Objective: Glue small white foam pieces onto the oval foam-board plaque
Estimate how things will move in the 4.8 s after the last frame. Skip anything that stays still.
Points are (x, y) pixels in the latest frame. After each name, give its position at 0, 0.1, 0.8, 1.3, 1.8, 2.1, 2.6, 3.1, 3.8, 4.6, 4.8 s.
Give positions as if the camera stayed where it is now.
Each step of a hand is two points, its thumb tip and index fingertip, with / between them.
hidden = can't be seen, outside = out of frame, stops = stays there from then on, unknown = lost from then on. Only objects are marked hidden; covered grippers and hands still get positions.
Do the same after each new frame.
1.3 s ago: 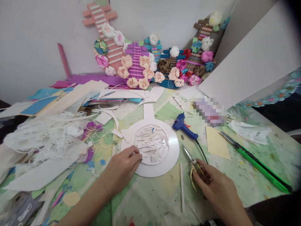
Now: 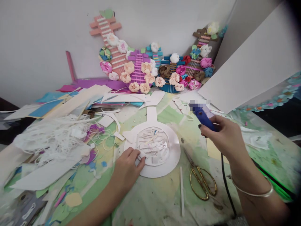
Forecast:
blue hot glue gun: (205, 119) (211, 111) (177, 146) (174, 150) (175, 149) (177, 146) (186, 136) stops
small white foam piece: hidden hidden (136, 148) (140, 152) (141, 153) (139, 151) (142, 157) (142, 158) hidden hidden hidden
left hand: (142, 157)/(141, 158) (142, 156)/(140, 158) (137, 150)/(137, 147) (140, 154)/(141, 150) (140, 155)/(142, 151) (139, 153)/(140, 150) (142, 160)/(142, 156) (143, 158)/(142, 159) (146, 162)/(146, 158) (159, 162)/(152, 163) (155, 160)/(151, 162)
right hand: (200, 127)/(206, 129) (204, 125)/(210, 126) (176, 156)/(171, 164) (170, 162)/(174, 167) (171, 161)/(171, 164) (173, 156)/(178, 165) (180, 143)/(181, 151) (180, 144)/(180, 152) (182, 143)/(181, 151) (181, 141)/(178, 147) (180, 142)/(177, 148)

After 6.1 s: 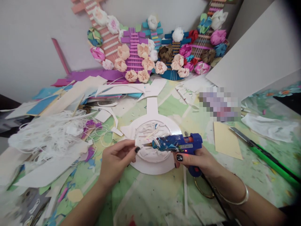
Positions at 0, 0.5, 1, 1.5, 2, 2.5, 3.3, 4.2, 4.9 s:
blue hot glue gun: (182, 144) (187, 138) (187, 137) (188, 137) (190, 135) (200, 128) (205, 126) (204, 125) (189, 142)
left hand: (136, 147)/(137, 144) (139, 149)/(137, 149) (137, 150)/(136, 148) (140, 152)/(144, 147) (142, 149)/(143, 149) (148, 156)/(155, 154) (164, 152)/(162, 157) (159, 155)/(160, 154) (145, 145)/(146, 144)
right hand: (177, 157)/(176, 158) (182, 151)/(179, 156) (181, 150)/(178, 157) (183, 150)/(180, 156) (184, 147)/(181, 155) (191, 138)/(188, 145) (194, 135)/(191, 144) (193, 134)/(190, 142) (182, 157)/(177, 151)

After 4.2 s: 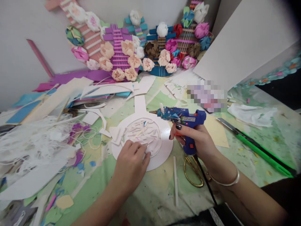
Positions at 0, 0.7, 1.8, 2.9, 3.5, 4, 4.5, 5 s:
blue hot glue gun: (185, 117) (171, 135) (182, 122) (183, 122) (183, 121) stops
small white foam sliver: hidden (132, 140) (144, 146) (146, 152) hidden hidden hidden hidden
short white foam strip: (106, 133) (106, 133) (106, 133) (106, 133) (106, 133) (106, 133) (105, 136) (118, 139)
left hand: (148, 152)/(149, 150) (129, 142)/(132, 142) (143, 154)/(146, 149) (147, 161)/(151, 153) (149, 159)/(151, 154) (139, 152)/(140, 155) (101, 137)/(104, 135) (116, 142)/(116, 140)
right hand: (176, 127)/(174, 135) (164, 150)/(160, 145) (174, 134)/(173, 140) (174, 134)/(173, 141) (174, 133)/(174, 140) (174, 130)/(174, 137) (174, 130)/(172, 137) (173, 128)/(172, 133)

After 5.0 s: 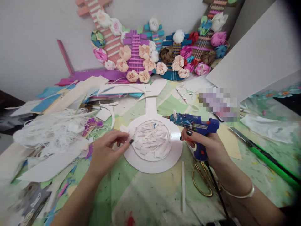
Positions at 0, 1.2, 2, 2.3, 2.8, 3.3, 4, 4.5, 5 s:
blue hot glue gun: (198, 126) (180, 144) (198, 129) (217, 119) (220, 119) (220, 119) (214, 119) stops
short white foam strip: (130, 137) (143, 146) (142, 141) (154, 141) hidden hidden hidden hidden hidden
left hand: (129, 140)/(129, 137) (145, 150)/(144, 143) (142, 145)/(141, 139) (153, 144)/(156, 140) (160, 142)/(165, 138) (164, 147)/(165, 144) (167, 155)/(165, 147) (163, 153)/(164, 144) (163, 150)/(165, 144)
right hand: (187, 132)/(185, 137) (172, 158)/(162, 141) (185, 139)/(188, 144) (202, 126)/(203, 134) (205, 126)/(206, 132) (205, 126)/(205, 134) (200, 125)/(200, 131) stops

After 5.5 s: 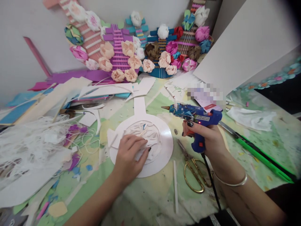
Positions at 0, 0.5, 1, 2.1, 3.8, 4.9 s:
blue hot glue gun: (199, 116) (199, 117) (199, 117) (198, 116) (160, 137) (161, 140)
white foam rectangle: (117, 140) (117, 140) (117, 140) (117, 140) (117, 140) (104, 141)
left hand: (148, 148)/(150, 143) (148, 149)/(151, 145) (149, 149)/(152, 144) (158, 151)/(157, 135) unknown
right hand: (187, 124)/(188, 130) (187, 124)/(188, 132) (187, 124)/(187, 131) (187, 124)/(186, 130) (164, 146)/(167, 142) (163, 150)/(168, 142)

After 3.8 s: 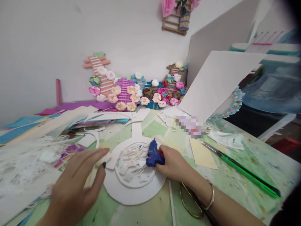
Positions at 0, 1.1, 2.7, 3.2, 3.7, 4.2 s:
blue hot glue gun: (154, 154) (155, 156) (176, 139) (171, 142) (167, 149) (155, 161)
white foam rectangle: (112, 161) (100, 160) (86, 163) (85, 162) (89, 169) (119, 192)
right hand: (158, 164)/(161, 159) (158, 166)/(161, 159) (165, 147)/(166, 148) (161, 152)/(163, 152) (153, 161)/(157, 159) (143, 179)/(144, 170)

